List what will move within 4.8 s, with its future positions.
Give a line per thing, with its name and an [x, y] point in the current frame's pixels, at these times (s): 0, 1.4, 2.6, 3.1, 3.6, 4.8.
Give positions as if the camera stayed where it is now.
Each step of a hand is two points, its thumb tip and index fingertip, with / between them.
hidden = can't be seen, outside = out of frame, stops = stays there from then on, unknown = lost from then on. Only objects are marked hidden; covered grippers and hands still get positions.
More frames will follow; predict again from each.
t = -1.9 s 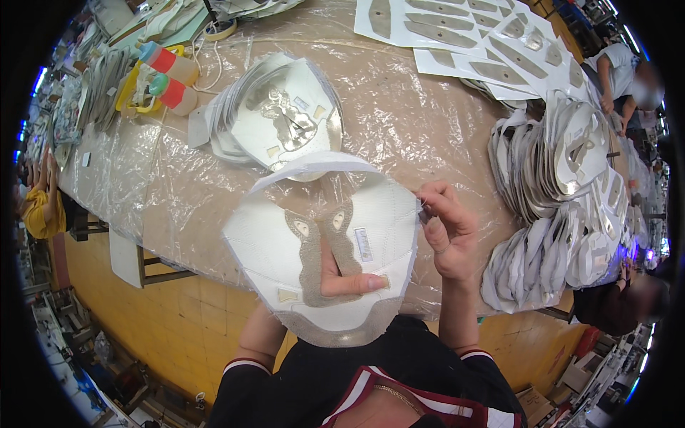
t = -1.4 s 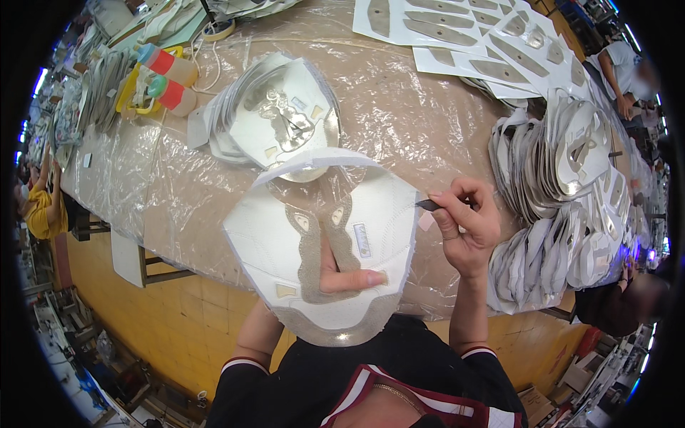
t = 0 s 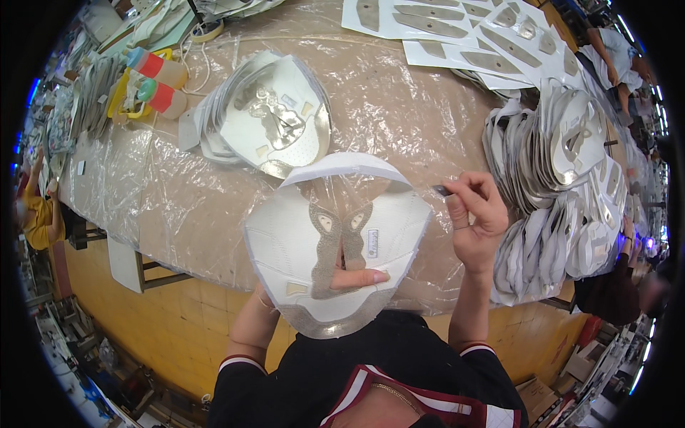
black thread snips: [449, 190] [429, 212] [408, 220] [409, 216] [406, 214] [409, 234]
left hand: [382, 277]/[375, 207] [363, 260]/[352, 202] [380, 229]/[379, 215] [383, 232]/[378, 216] [380, 231]/[379, 215] [378, 247]/[387, 233]
right hand: [437, 200]/[441, 180] [425, 224]/[425, 202] [403, 231]/[408, 205] [403, 224]/[410, 205] [408, 227]/[406, 207] [414, 240]/[406, 226]

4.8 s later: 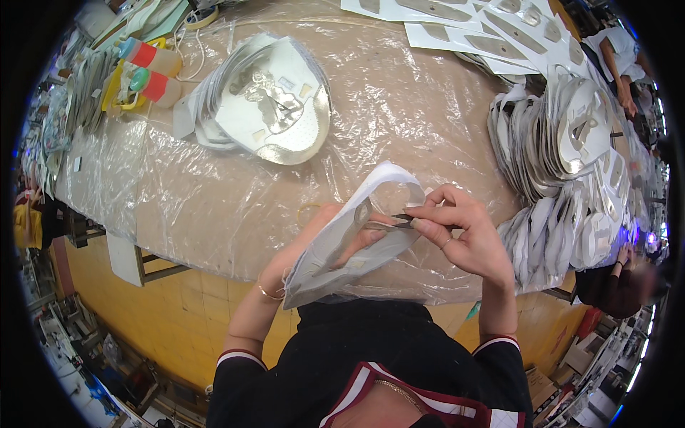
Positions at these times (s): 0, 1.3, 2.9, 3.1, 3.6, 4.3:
white and gold shoe upper: [351, 238] [366, 240] [367, 206] [392, 175] [358, 139] [360, 153]
black thread snips: [413, 221] [418, 226] [466, 197] [491, 184] [478, 207] [478, 192]
left hand: [381, 235]/[391, 219] [377, 238]/[388, 224] [358, 189]/[365, 184] [311, 203]/[358, 193] [334, 205]/[340, 176] [335, 210]/[340, 189]
right hand: [419, 228]/[410, 212] [422, 234]/[419, 222] [434, 204]/[428, 192] [466, 184]/[458, 174] [449, 206]/[451, 176] [450, 194]/[470, 164]

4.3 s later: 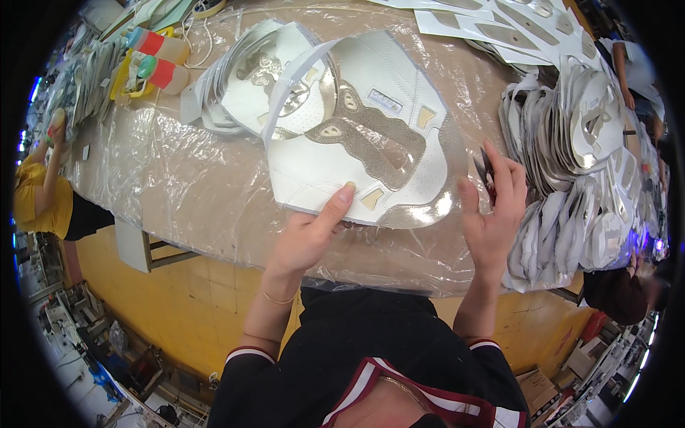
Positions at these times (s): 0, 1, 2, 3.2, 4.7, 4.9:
white and gold shoe upper: [366, 137] [350, 138] [387, 162] [379, 157] [373, 150] [369, 148]
black thread snips: [487, 180] [425, 221] [425, 230] [433, 214] [427, 221] [428, 225]
left hand: [340, 194]/[345, 174] [344, 197]/[366, 173] [369, 223]/[373, 209] [373, 220]/[377, 202] [368, 217]/[374, 198] [369, 215]/[372, 197]
right hand: [458, 180]/[480, 151] [410, 227]/[407, 213] [427, 242]/[412, 219] [429, 229]/[428, 198] [423, 236]/[420, 205] [423, 240]/[419, 212]

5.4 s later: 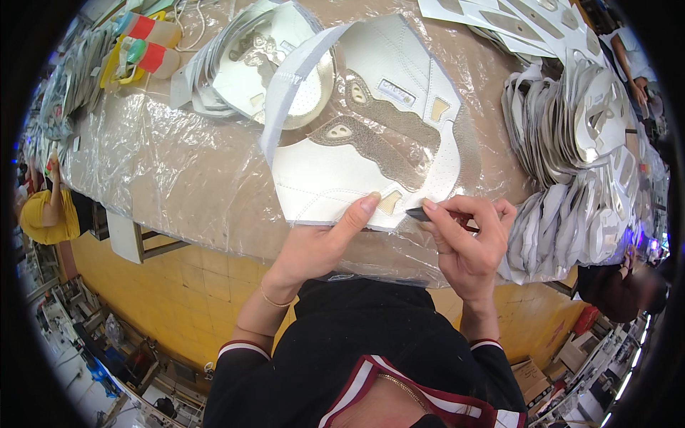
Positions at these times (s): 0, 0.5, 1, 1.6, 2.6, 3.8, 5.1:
white and gold shoe upper: [372, 131] [373, 134] [371, 132] [379, 135] [381, 135] [390, 144] [392, 151]
black thread snips: [433, 215] [433, 211] [432, 213] [426, 200] [430, 214] [433, 239] [420, 225]
left hand: [371, 203]/[374, 185] [372, 205]/[373, 186] [371, 200]/[372, 183] [378, 203]/[380, 186] [371, 189]/[383, 160] [375, 192]/[388, 167] [379, 177]/[408, 166]
right hand: [428, 226]/[425, 208] [426, 224]/[429, 200] [427, 224]/[426, 205] [423, 214]/[422, 192] [429, 223]/[414, 207] [440, 232]/[431, 230] [420, 230]/[408, 219]

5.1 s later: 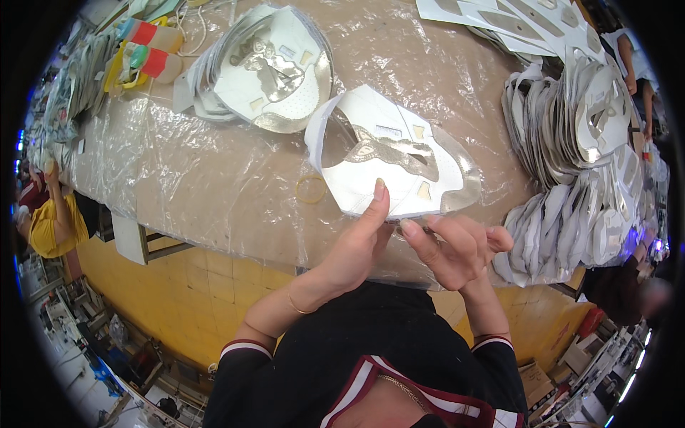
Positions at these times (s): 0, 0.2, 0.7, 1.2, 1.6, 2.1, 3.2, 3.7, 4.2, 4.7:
white and gold shoe upper: [390, 153] [401, 155] [404, 209] [398, 214] [383, 224] [383, 227] [390, 209] [387, 212] [385, 213] [374, 217]
black thread snips: [417, 227] [421, 225] [521, 212] [473, 191] [428, 204] [426, 207] [427, 173] [430, 175] [440, 185] [410, 203]
left hand: [376, 180]/[406, 168] [381, 184]/[411, 174] [374, 227]/[375, 195] [376, 202]/[379, 194] [378, 199]/[381, 197] [387, 200]/[382, 200] [392, 176]/[379, 165] [394, 177]/[381, 167] [389, 183]/[382, 172] [381, 189]/[382, 188]
right hand: [418, 232]/[405, 221] [421, 233]/[408, 222] [482, 196]/[526, 163] [454, 187]/[466, 162] [418, 218]/[425, 186] [419, 218]/[419, 196] [428, 174]/[425, 167] [433, 176]/[430, 166] [430, 189]/[430, 172] [403, 219]/[406, 190]

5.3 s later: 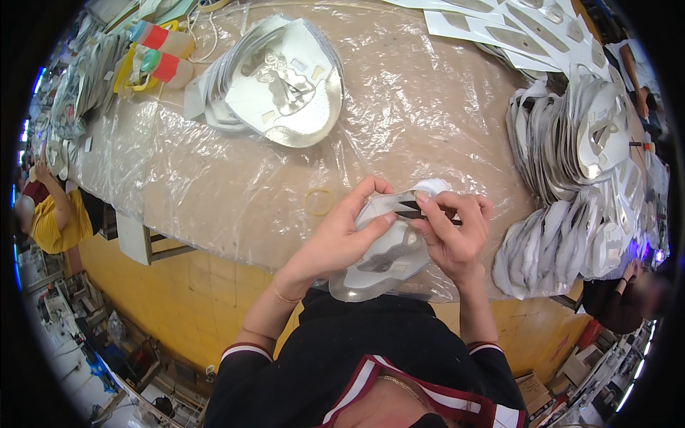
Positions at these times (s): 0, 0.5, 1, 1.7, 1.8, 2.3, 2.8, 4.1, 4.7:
white and gold shoe upper: [385, 244] [385, 240] [387, 251] [386, 258] [385, 260] [389, 255] [430, 227] [397, 226] [423, 234]
black thread snips: [422, 211] [425, 209] [429, 211] [414, 217] [420, 220] [448, 189] [496, 229] [450, 247] [494, 262]
left hand: [397, 213]/[394, 205] [401, 225]/[404, 216] [405, 228]/[410, 224] [405, 238]/[405, 241] [404, 237]/[406, 240] [405, 236]/[413, 228] [382, 226]/[387, 212] [392, 236]/[414, 229] [376, 176]/[394, 187]
right hand: [413, 223]/[419, 198] [415, 224]/[420, 199] [419, 222]/[424, 201] [407, 227]/[407, 207] [410, 231]/[412, 210] [443, 207]/[441, 177] [464, 228]/[469, 203] [443, 260]/[455, 238] [472, 247]/[514, 214]

